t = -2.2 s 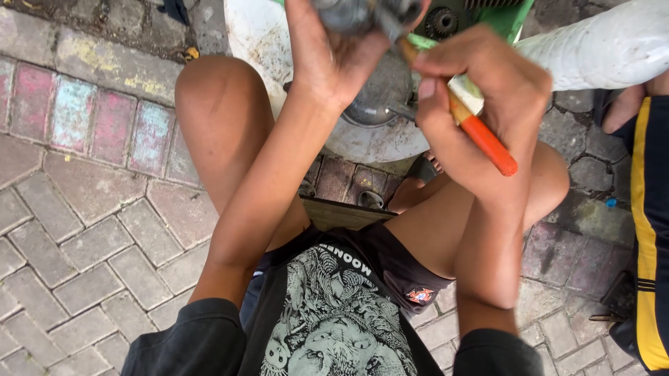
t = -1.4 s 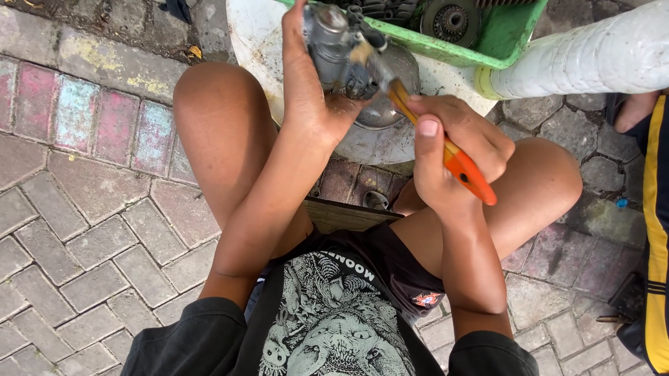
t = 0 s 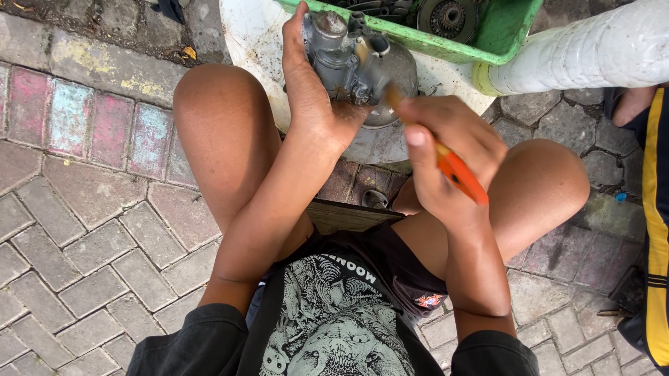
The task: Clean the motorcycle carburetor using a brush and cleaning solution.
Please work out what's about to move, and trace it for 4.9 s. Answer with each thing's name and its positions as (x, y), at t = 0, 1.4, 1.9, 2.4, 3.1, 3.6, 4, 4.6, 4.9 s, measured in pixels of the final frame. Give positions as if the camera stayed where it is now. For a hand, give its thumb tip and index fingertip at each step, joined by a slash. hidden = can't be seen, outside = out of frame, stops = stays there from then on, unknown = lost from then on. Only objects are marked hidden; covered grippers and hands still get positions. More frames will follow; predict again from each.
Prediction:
gray metal carburetor: (343, 56) (353, 58) (359, 56) (358, 52) (369, 59) (372, 51) (382, 53) (364, 58) (368, 60)
paintbrush with orange-tipped wooden handle: (420, 127) (487, 128) (448, 135) (434, 152) (444, 135) (418, 142) (441, 143) (438, 132) (443, 137)
left hand: (302, 9)/(342, 33) (315, 15)/(355, 26) (317, 14)/(359, 38) (316, 4)/(356, 21) (346, 11)/(364, 29) (337, 15)/(374, 29) (374, 22)/(386, 17) (335, 13)/(360, 32) (348, 19)/(392, 43)
right hand: (412, 131)/(400, 118) (496, 100)/(460, 116) (446, 127)/(428, 125) (433, 150)/(424, 133) (435, 140)/(429, 122) (397, 147)/(401, 131) (434, 131)/(428, 124) (428, 134)/(425, 125) (443, 137)/(438, 130)

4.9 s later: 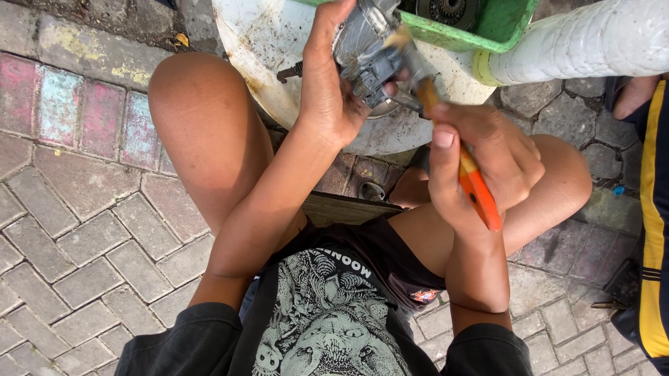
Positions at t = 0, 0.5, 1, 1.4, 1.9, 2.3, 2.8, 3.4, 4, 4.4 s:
gray metal carburetor: (368, 46) (362, 51) (380, 45) (385, 51) (394, 57) (383, 58) (390, 64) (366, 57) (375, 98) (365, 132)
paintbrush with orange-tipped wooden handle: (444, 127) (468, 130) (432, 157) (459, 160) (457, 175) (513, 144) (506, 155) (470, 181) (525, 192) (544, 190)
left hand: (348, 1)/(393, 28) (325, 8)/(380, 34) (315, 32)/outside (332, 34)/(341, 59) (346, 34)/(352, 51) (330, 40)/(311, 2) (344, 39)/(349, 50) (317, 28)/(340, 26) (349, 45)/(380, 61) (362, 69)/(393, 83)
right hand: (445, 127)/(440, 120) (480, 123)/(465, 129) (436, 161)/(431, 164) (467, 163)/(465, 170) (457, 172)/(455, 184) (534, 158)/(527, 147) (531, 159)/(503, 143) (486, 169)/(459, 166) (565, 173)/(525, 181) (589, 173)/(538, 180)

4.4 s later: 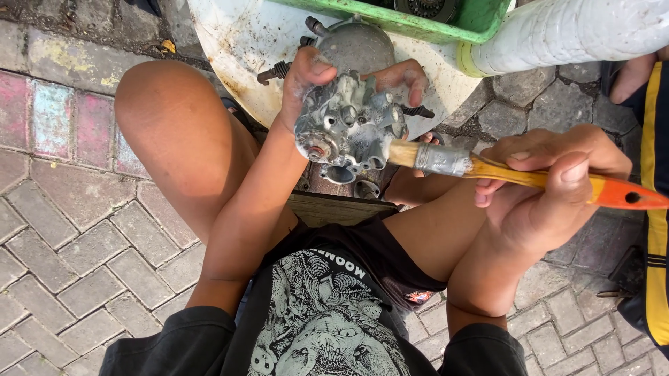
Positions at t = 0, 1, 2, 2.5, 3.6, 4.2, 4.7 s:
gray metal carburetor: (348, 127) (357, 118) (346, 127) (352, 130) (341, 113) (347, 151) (331, 144)
paintbrush with orange-tipped wooden handle: (528, 178) (448, 192) (471, 179) (484, 164) (448, 174) (491, 184) (499, 155)
left hand: (341, 64)/(373, 77) (349, 80)/(407, 106) (341, 90)/(400, 120) (341, 91)/(400, 121) (325, 76)/(384, 97) (351, 134)/(388, 146) (315, 98)/(427, 125)
right hand: (570, 159)/(524, 167) (415, 197)/(427, 187) (470, 195)/(442, 171) (487, 173)/(450, 146) (440, 176)/(427, 150) (512, 165)/(470, 171) (539, 124)/(498, 139)

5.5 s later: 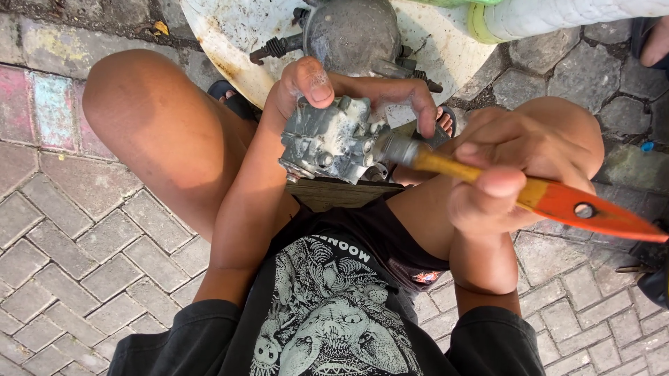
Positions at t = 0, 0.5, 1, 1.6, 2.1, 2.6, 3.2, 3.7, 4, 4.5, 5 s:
gray metal carburetor: (330, 139) (330, 142) (320, 119) (343, 45) (337, 25) (337, 34) (349, 38) (361, 48) (353, 42) (350, 39) (350, 24)
paintbrush with orange-tipped wooden handle: (502, 186) (506, 164) (528, 153) (449, 159) (451, 134) (458, 132) (456, 141) (463, 149) (474, 145) (477, 132) (458, 123)
left hand: (325, 106)/(423, 133) (329, 103)/(424, 138) (309, 70)/(397, 102) (297, 5)/(380, 15) outside (281, 1)/outside (297, 16)/(306, 19) (319, 45)/(326, 41) (315, 26)/(312, 35) (308, 1)/outside outside/(364, 4)
right hand: (501, 177)/(479, 169) (492, 135)/(468, 144) (554, 115)/(539, 144) (438, 140)/(461, 159) (441, 110)/(448, 134) (460, 103)/(450, 124) (422, 127)/(426, 121) (426, 113)/(441, 126) (456, 124)/(460, 127) (454, 116)/(458, 113) (444, 123)/(446, 120)

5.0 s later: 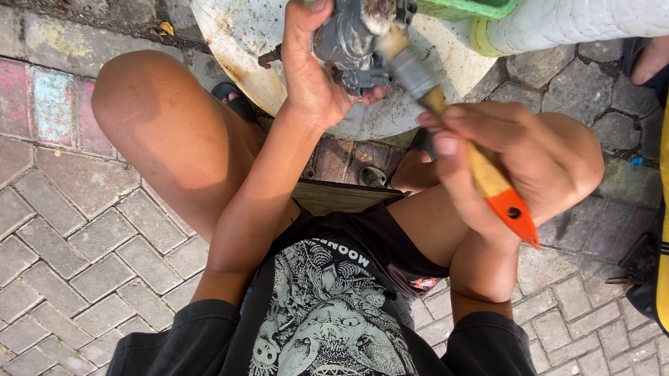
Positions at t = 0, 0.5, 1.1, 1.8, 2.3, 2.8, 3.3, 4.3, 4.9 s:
gray metal carburetor: (358, 38) (369, 34) (375, 25) (365, 33) (361, 41) (368, 38) (351, 42) (354, 38) (355, 36)
paintbrush with orange-tipped wooden handle: (460, 136) (440, 121) (410, 126) (439, 148) (448, 154) (455, 157) (469, 142) (447, 142) (452, 148)
left hand: (324, 9)/(371, 20) (337, 6)/outside outside outside/(381, 5) outside outside outside outside outside
right hand: (447, 135)/(449, 132) (422, 114)/(429, 103) (398, 122)/(402, 120) (420, 123)/(419, 131) (430, 135)/(431, 132) (429, 141)/(427, 140) (470, 123)/(467, 129) (451, 142)/(442, 147) (450, 148)/(436, 136)

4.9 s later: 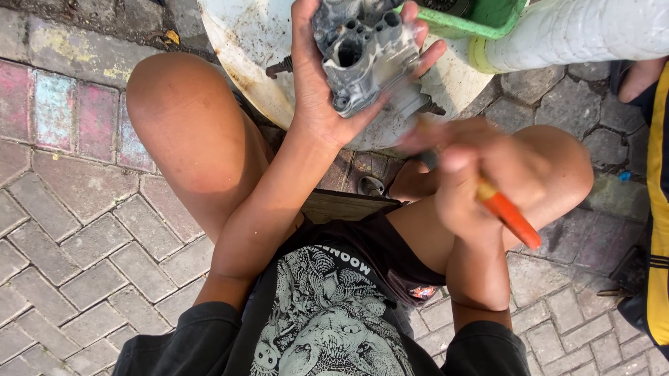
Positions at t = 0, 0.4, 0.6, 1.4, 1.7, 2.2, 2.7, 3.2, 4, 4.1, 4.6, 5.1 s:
gray metal carburetor: (363, 50) (357, 42) (357, 45) (363, 44) (364, 45) (369, 47) (365, 44) (368, 46) (367, 43) (372, 44) outside outside
paintbrush with orange-tipped wooden handle: (456, 159) (433, 176) (433, 183) (428, 188) (456, 153) (450, 158) (443, 154) (459, 141) (463, 128) (478, 109) outside outside
left hand: outside outside outside outside outside outside outside outside outside/(386, 1) outside/(387, 2) outside outside
right hand: (454, 159)/(439, 147) (418, 175)/(406, 170) (424, 185)/(407, 183) (420, 208)/(403, 183) (470, 157)/(445, 160) (450, 162)/(429, 156) (445, 176)/(425, 145) (440, 131)/(441, 120) (442, 119)/(445, 101) (463, 96)/(456, 71) outside outside

